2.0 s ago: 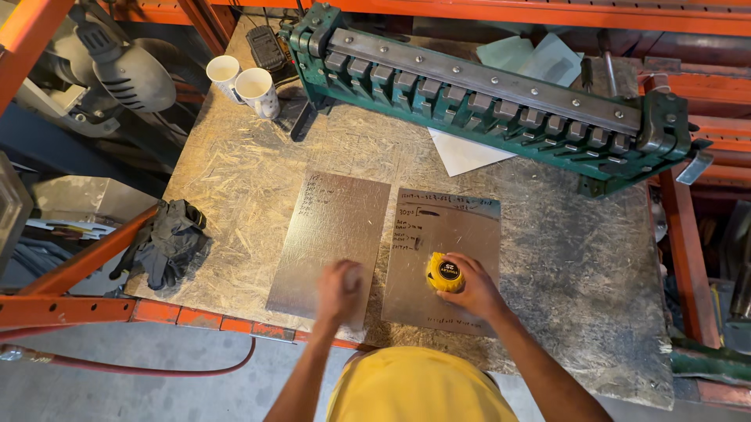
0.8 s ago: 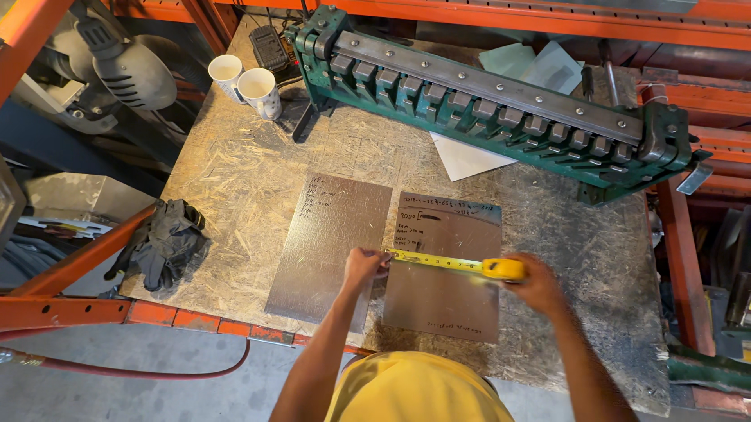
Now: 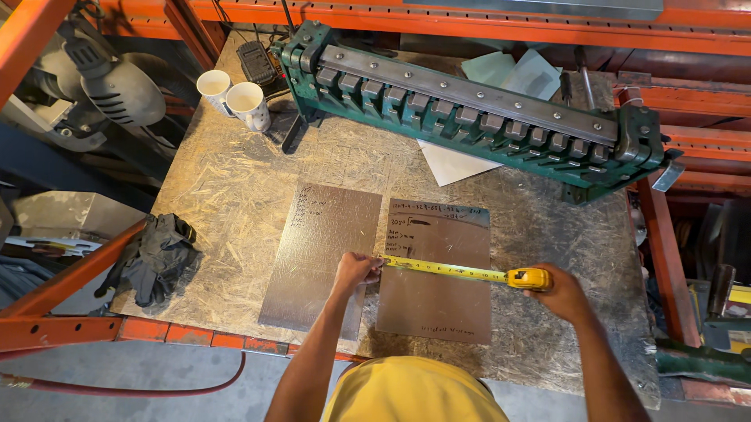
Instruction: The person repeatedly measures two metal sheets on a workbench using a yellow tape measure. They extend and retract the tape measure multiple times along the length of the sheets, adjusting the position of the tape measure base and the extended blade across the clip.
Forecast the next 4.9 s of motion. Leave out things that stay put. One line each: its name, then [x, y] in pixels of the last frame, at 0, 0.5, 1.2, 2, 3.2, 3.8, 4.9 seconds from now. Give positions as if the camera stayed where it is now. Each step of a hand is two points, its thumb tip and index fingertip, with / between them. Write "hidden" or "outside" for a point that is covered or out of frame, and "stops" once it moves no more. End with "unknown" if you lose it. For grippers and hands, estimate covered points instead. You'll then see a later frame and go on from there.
yellow tape measure: [528, 278] [480, 276] [425, 281] [412, 279] [518, 282] [521, 281] [453, 276]
left hand: [381, 260]/[377, 265] [398, 266]/[395, 268] [407, 281]/[407, 282] [280, 248]/[278, 250] [279, 247]/[277, 241] [276, 246]/[280, 240] [371, 255]/[380, 252]
right hand: [525, 297]/[529, 269] [478, 295]/[482, 269] [424, 299]/[426, 271] [412, 297]/[412, 273] [520, 299]/[521, 273] [522, 299]/[524, 272] [448, 294]/[454, 268]

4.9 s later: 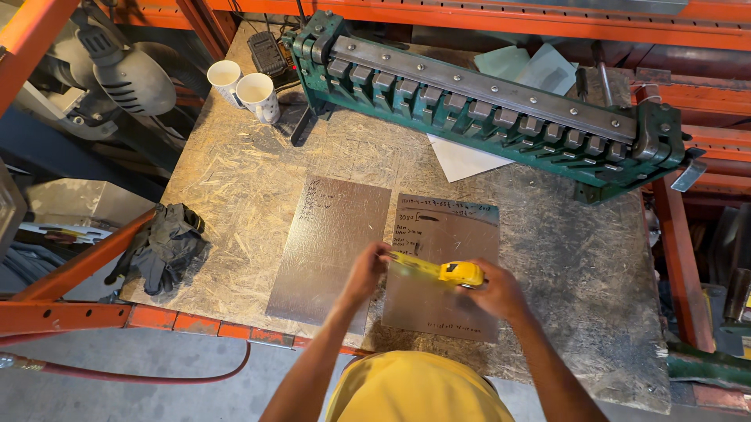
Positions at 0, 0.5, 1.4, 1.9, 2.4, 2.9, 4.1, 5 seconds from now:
yellow tape measure: [462, 273] [437, 282] [536, 291] [541, 297] [492, 287] [447, 288] [445, 279] [448, 277]
left hand: [379, 251]/[388, 248] [416, 280]/[415, 274] [385, 275]/[386, 271] [385, 274]/[387, 268] [402, 278]/[405, 272] [426, 287]/[426, 281] [392, 284]/[400, 280] [399, 298]/[402, 279]
right hand: [456, 292]/[463, 266] [439, 302]/[439, 272] [536, 312]/[536, 283] [542, 317]/[544, 288] [493, 308]/[495, 280] [446, 305]/[449, 279] [439, 304]/[447, 261] [467, 313]/[480, 287]

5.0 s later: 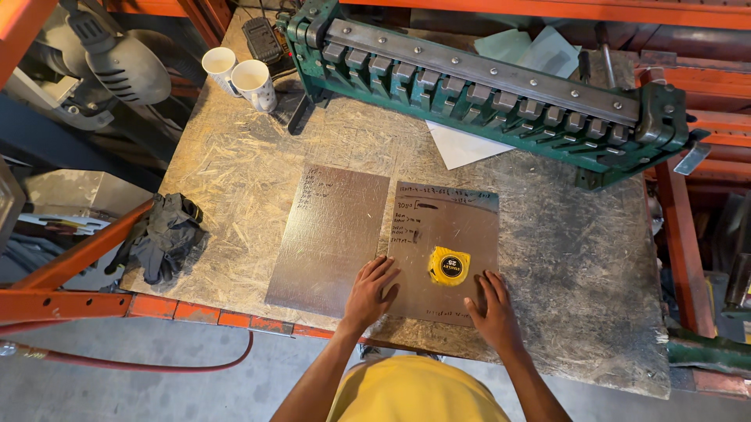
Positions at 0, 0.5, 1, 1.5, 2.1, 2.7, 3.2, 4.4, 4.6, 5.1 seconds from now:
yellow tape measure: [448, 266] [448, 267] [451, 259] [449, 278] [446, 280] [537, 278] [540, 278] [442, 297] [436, 293] [491, 283]
left hand: [398, 287]/[401, 268] [397, 287]/[401, 272] [395, 288]/[400, 274] [424, 276]/[426, 281] [407, 275]/[405, 277] [388, 259]/[386, 250] [390, 257]/[387, 251] [421, 297]/[423, 293] [416, 291]/[417, 293] [302, 254]/[304, 251]
right hand: [467, 301]/[480, 276] [444, 295]/[456, 256] [453, 259]/[453, 252] [439, 287]/[444, 274] [446, 300]/[444, 270] [538, 298]/[535, 268] [541, 296]/[541, 270] [442, 315]/[442, 285] [435, 314]/[434, 283] [493, 301]/[489, 270]

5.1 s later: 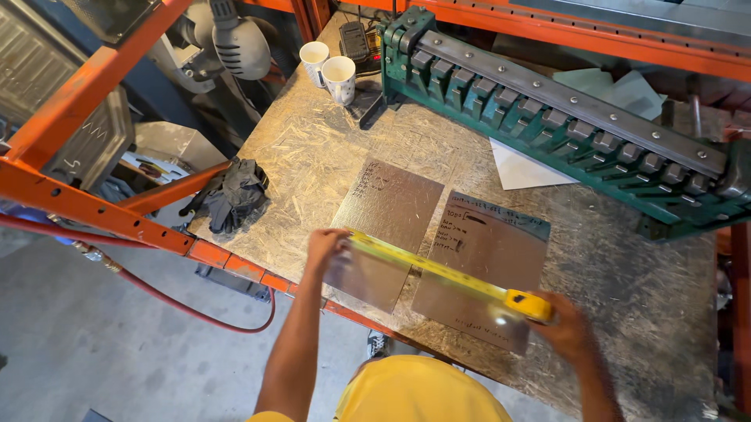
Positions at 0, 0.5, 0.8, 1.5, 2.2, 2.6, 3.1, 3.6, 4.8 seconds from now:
yellow tape measure: [528, 305] [588, 326] [586, 327] [581, 326] [499, 298] [470, 290] [500, 291] [585, 324] [560, 315]
left hand: [348, 235]/[350, 233] [330, 224]/[324, 226] [330, 223]/[325, 228] [330, 222]/[328, 233] [428, 268]/[425, 271] [443, 288]/[444, 289] [437, 264]/[432, 269] [428, 259]/[421, 266] [433, 263]/[427, 271]
right hand: [526, 323]/[529, 291] [584, 341]/[595, 315] [583, 345]/[592, 318] [577, 344]/[586, 315] [499, 317]/[503, 289] [468, 308]/[473, 278] [500, 311]/[502, 283] [579, 345]/[587, 316] [556, 338]/[563, 310]

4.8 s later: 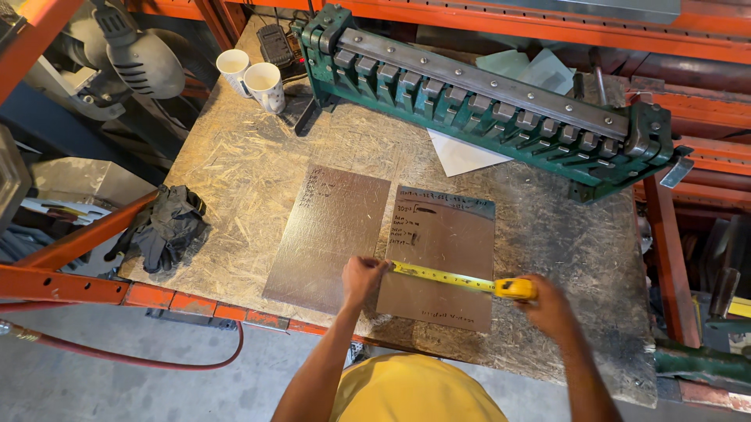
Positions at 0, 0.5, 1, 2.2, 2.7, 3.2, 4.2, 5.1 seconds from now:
yellow tape measure: [515, 288] [443, 284] [443, 283] [438, 276] [438, 276] [438, 276] [440, 287] [440, 277]
left hand: [391, 262]/[387, 270] [418, 282]/[416, 289] [418, 289]/[419, 296] [399, 289]/[401, 268] [399, 289]/[400, 269] [413, 285]/[415, 279] [425, 297]/[426, 279] [410, 271]/[409, 273]
right hand: [515, 310]/[517, 282] [443, 302]/[445, 276] [439, 294]/[449, 267] [476, 297]/[481, 276] [477, 297]/[481, 277] [461, 284]/[466, 269] [428, 301]/[445, 274] [432, 292]/[437, 265]

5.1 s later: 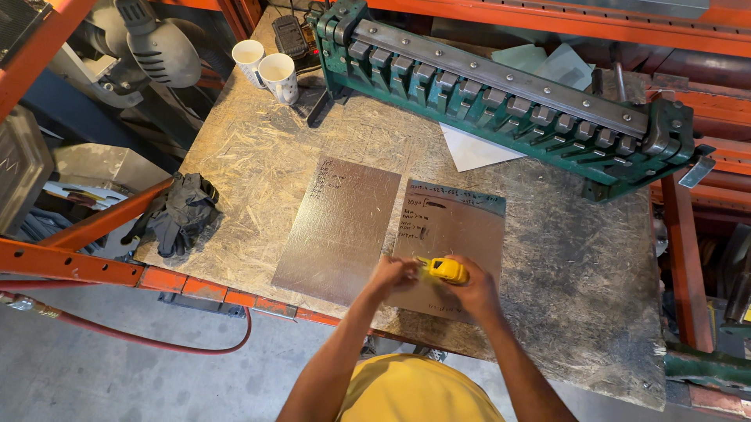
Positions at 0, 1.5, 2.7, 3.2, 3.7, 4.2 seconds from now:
yellow tape measure: [447, 271] [494, 278] [444, 273] [531, 289] [537, 292] [536, 293]
left hand: [418, 264]/[416, 266] [405, 259]/[404, 266] [313, 251]/[324, 242] [287, 237]/[286, 236] [291, 235]/[288, 237] [292, 234]/[290, 237]
right hand: [439, 286]/[444, 259] [485, 292]/[495, 265] [437, 286]/[442, 263] [526, 302]/[535, 276] [530, 306]/[537, 279] [530, 308]/[537, 280]

